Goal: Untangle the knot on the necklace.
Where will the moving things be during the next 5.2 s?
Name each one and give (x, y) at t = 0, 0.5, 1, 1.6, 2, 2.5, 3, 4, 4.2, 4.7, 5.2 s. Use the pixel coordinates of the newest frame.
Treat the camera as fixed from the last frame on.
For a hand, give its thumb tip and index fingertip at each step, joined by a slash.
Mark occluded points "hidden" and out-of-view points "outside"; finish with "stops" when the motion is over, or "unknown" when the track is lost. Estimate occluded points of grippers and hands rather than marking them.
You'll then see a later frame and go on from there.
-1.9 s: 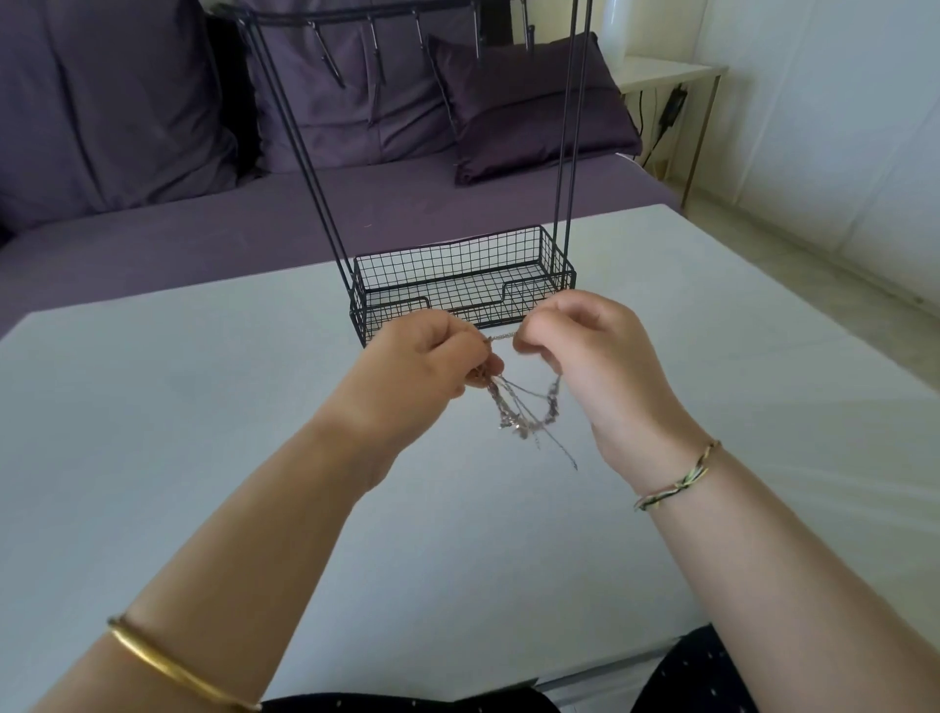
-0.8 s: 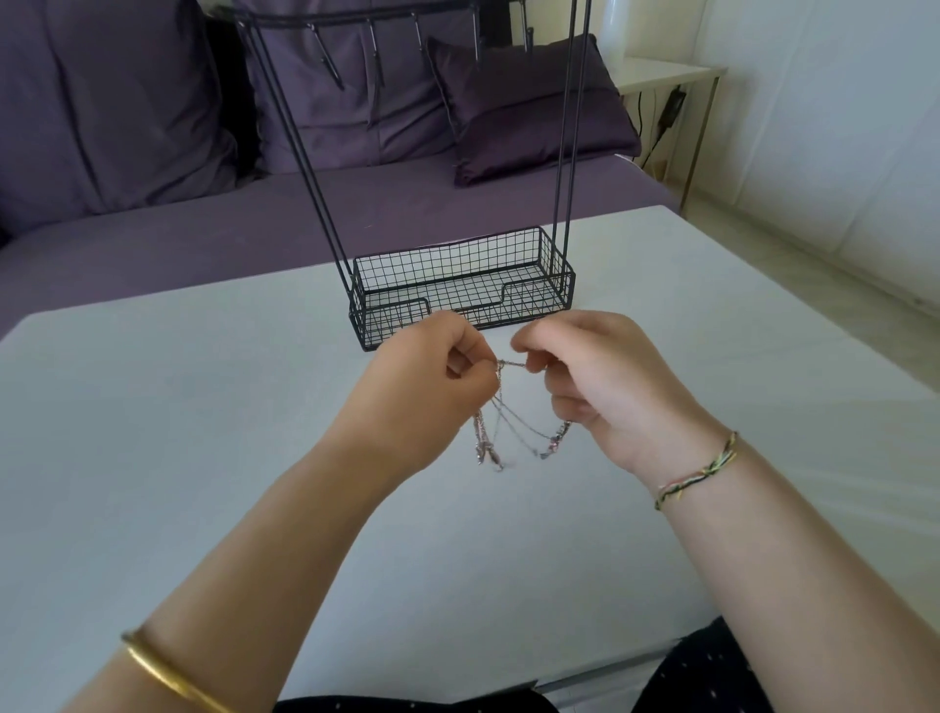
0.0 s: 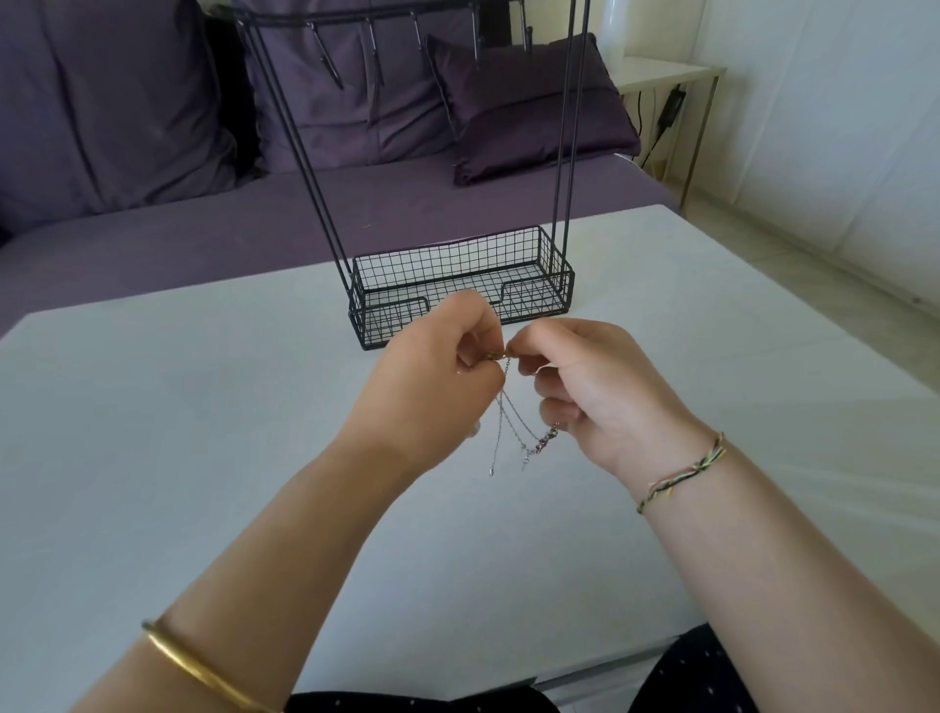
tangled silver and rose-gold necklaces: (514, 415) (516, 410) (496, 408) (501, 407) (507, 409) (505, 404) (498, 405) (505, 393) (505, 392) (496, 404) (491, 413)
left hand: (486, 363)/(498, 355) (496, 349)/(508, 360) (483, 341)/(485, 339) (487, 348)/(484, 337) (486, 359)/(499, 352) (480, 344)/(480, 337) (470, 340)/(476, 330) (470, 340)/(488, 330) (472, 343)/(488, 328) (465, 363)/(476, 355) (460, 354)/(460, 350)
right hand: (513, 351)/(517, 355) (516, 344)/(527, 345) (506, 351)/(506, 352) (494, 333)/(508, 352) (515, 348)/(520, 368) (517, 348)/(511, 355) (486, 367)/(500, 370) (492, 353)/(487, 344) (499, 344)/(495, 341) (507, 347)/(498, 348) (482, 351)/(466, 353)

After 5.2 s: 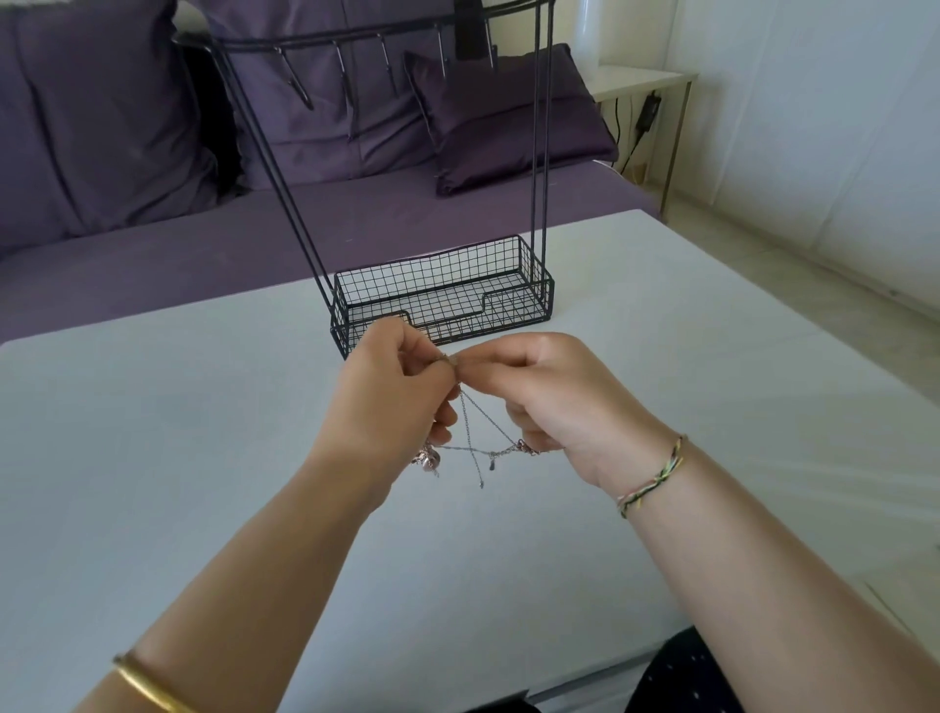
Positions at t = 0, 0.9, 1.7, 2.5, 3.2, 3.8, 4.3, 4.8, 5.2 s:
tangled silver and rose-gold necklaces: (470, 426) (479, 421) (489, 404) (468, 415) (474, 420) (478, 415) (449, 400) (450, 407) (472, 414)
left hand: (439, 369)/(437, 364) (442, 359)/(429, 362) (452, 388)/(457, 380) (444, 358)/(426, 370) (440, 353)/(451, 402) (444, 405)/(443, 397) (368, 374)/(388, 366) (361, 362)/(371, 352) (413, 394)/(411, 397)
right hand: (459, 366)/(443, 368) (488, 363)/(508, 363) (536, 343)/(507, 329) (496, 345)/(509, 362) (508, 336)/(545, 351) (531, 331)/(530, 349) (534, 351)/(536, 352) (499, 381)/(500, 384) (552, 338)/(545, 342)

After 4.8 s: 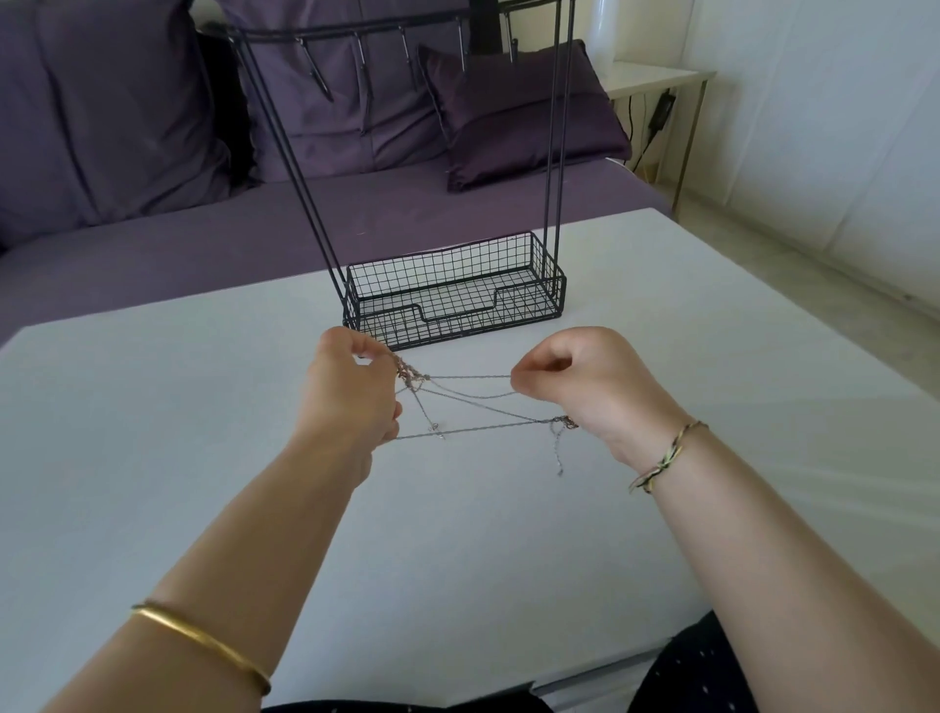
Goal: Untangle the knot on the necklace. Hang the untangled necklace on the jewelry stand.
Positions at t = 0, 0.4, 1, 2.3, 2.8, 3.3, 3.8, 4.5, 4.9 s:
tangled silver and rose-gold necklaces: (463, 400) (484, 407) (480, 384) (485, 443) (516, 443) (482, 447) (480, 431) (463, 458) (466, 435)
left hand: (375, 353)/(385, 344) (426, 387)/(423, 390) (392, 393)/(399, 395) (420, 455)/(432, 425) (549, 454)/(546, 456) (481, 403)/(487, 419) (471, 436)/(466, 444) (454, 409)/(463, 414) (448, 422)/(460, 414)
right hand: (512, 375)/(513, 378) (565, 334)/(559, 338) (601, 334)/(597, 329) (526, 379)/(502, 385) (543, 356)/(517, 353) (514, 379)/(506, 384) (584, 341)/(581, 360) (483, 429)/(496, 435) (548, 322)/(544, 336)

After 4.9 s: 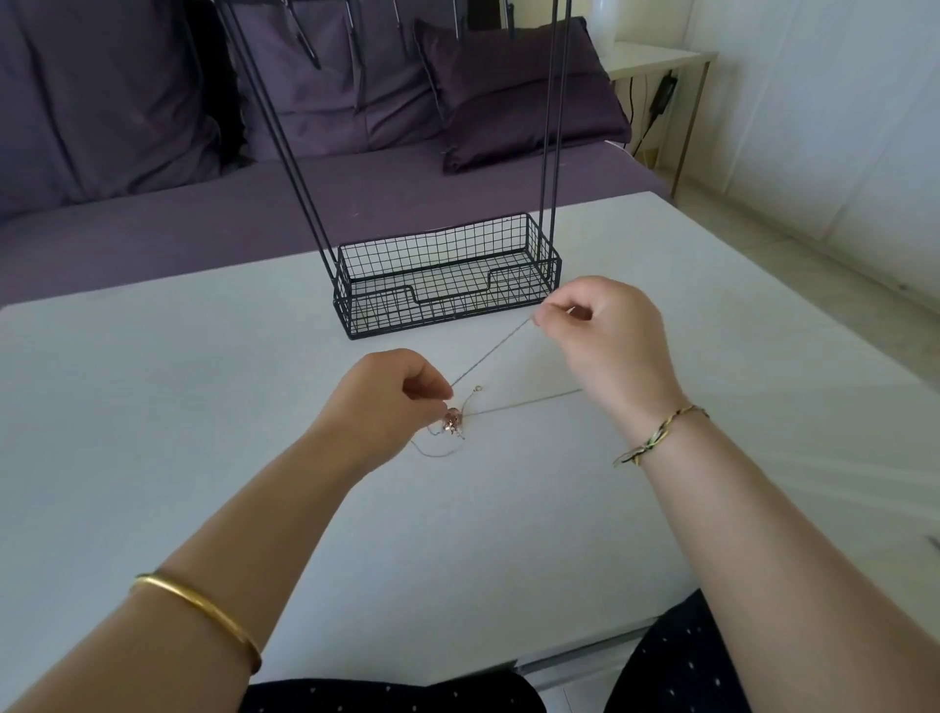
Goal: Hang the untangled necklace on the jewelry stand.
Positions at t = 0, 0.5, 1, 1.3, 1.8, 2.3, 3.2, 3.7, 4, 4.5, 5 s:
tangled silver and rose-gold necklaces: (457, 416) (507, 428) (493, 402) (479, 411) (481, 415) (495, 423) (491, 387) (507, 388) (523, 406) (499, 429) (483, 419)
left hand: (439, 403)/(450, 395) (426, 402)/(435, 397) (349, 377)/(373, 394) (345, 407)/(361, 394) (342, 406)/(357, 382) (487, 409)/(490, 418) (440, 365)/(456, 374) (457, 365)/(458, 370) (388, 392)/(397, 393) (347, 444)/(349, 444) (493, 399)/(481, 394)
right hand: (541, 302)/(537, 316) (626, 303)/(617, 312) (634, 367)/(617, 368) (631, 376)/(614, 373) (547, 391)/(525, 385) (499, 422)/(526, 430) (493, 357)/(496, 360) (506, 360)/(506, 351) (533, 373)/(531, 376) (494, 390)/(510, 413) (475, 357)/(498, 393)

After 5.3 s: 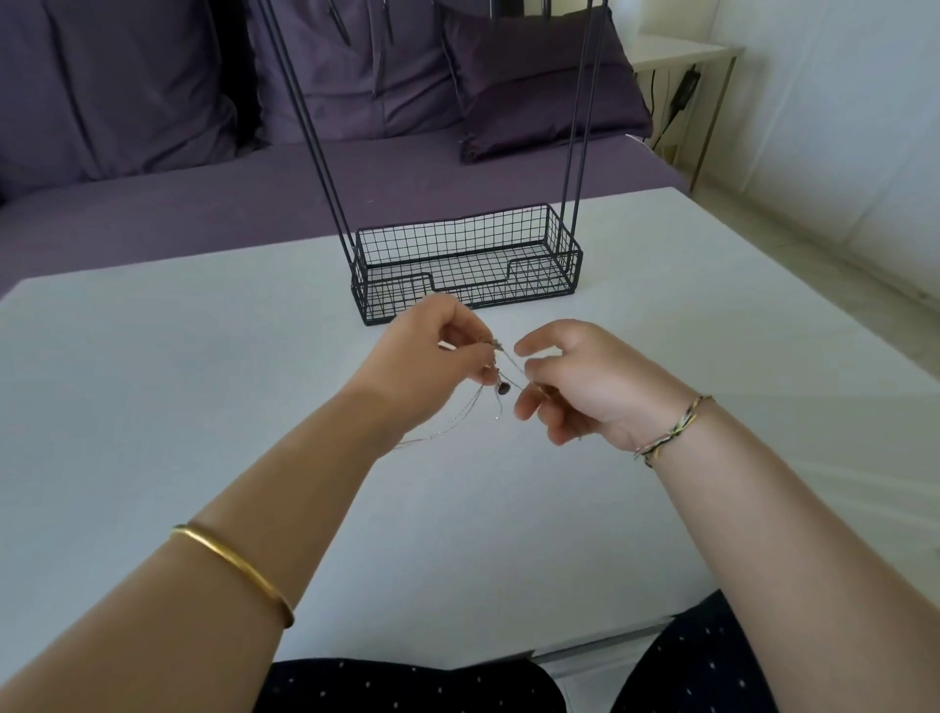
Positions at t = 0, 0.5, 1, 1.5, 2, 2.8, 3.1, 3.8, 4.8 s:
tangled silver and rose-gold necklaces: (499, 379) (474, 354) (489, 344) (502, 340) (503, 385) (479, 380) (469, 398) (509, 425) (526, 428)
left hand: (489, 349)/(489, 343) (460, 317)/(461, 317) (462, 303)/(466, 295) (466, 293)/(466, 281) (463, 324)/(471, 306) (457, 323)/(468, 356) (413, 332)/(436, 330) (490, 417)/(503, 369) (494, 397)/(477, 379)
right hand: (530, 361)/(510, 352) (530, 330)/(524, 338) (557, 283)/(566, 289) (556, 283)/(569, 289) (558, 282)/(581, 284) (568, 354)/(577, 358) (535, 435)/(564, 473) (527, 360)/(507, 363) (511, 387)/(518, 391)

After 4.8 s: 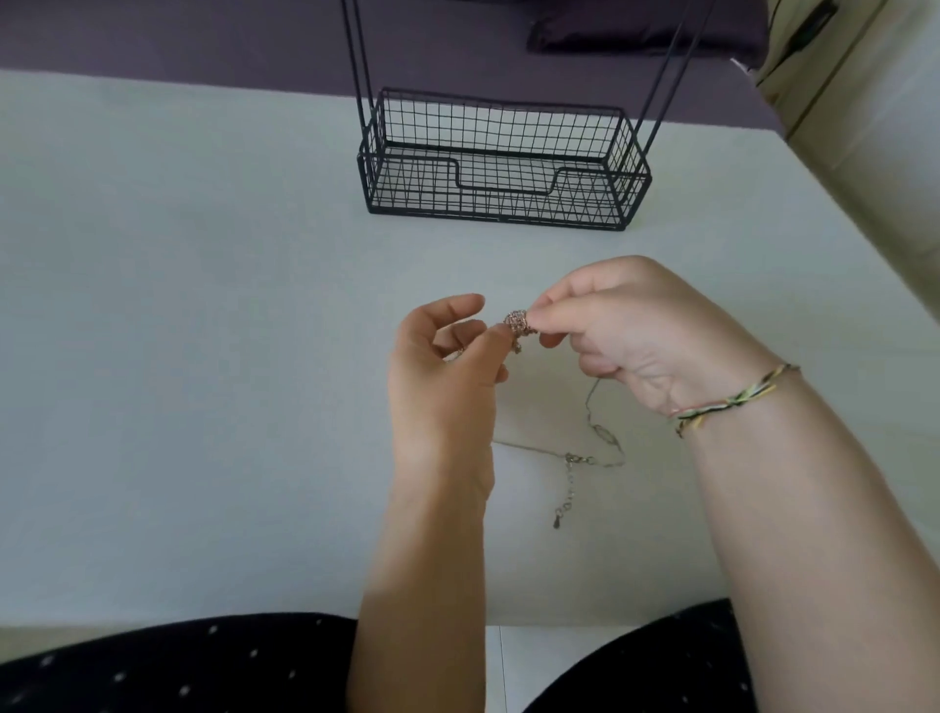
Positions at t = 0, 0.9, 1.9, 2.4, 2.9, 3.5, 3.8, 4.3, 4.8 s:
tangled silver and rose-gold necklaces: (529, 375) (531, 359) (530, 347) (528, 342) (521, 348) (535, 344) (523, 339) (516, 336) (486, 354)
left hand: (500, 329)/(485, 302) (521, 295)/(536, 305) (518, 270)/(513, 290) (519, 271)/(518, 261) (506, 273)/(526, 252) (497, 277)/(523, 280) (506, 268)/(513, 259) (485, 287)/(501, 281) (484, 272)/(475, 289)
right hand: (523, 322)/(531, 328) (549, 296)/(548, 300) (535, 269)/(546, 276) (539, 291)/(544, 306) (531, 300)/(538, 319) (563, 275)/(563, 270) (569, 289)/(570, 256) (616, 255)/(604, 244) (608, 253)/(599, 238)

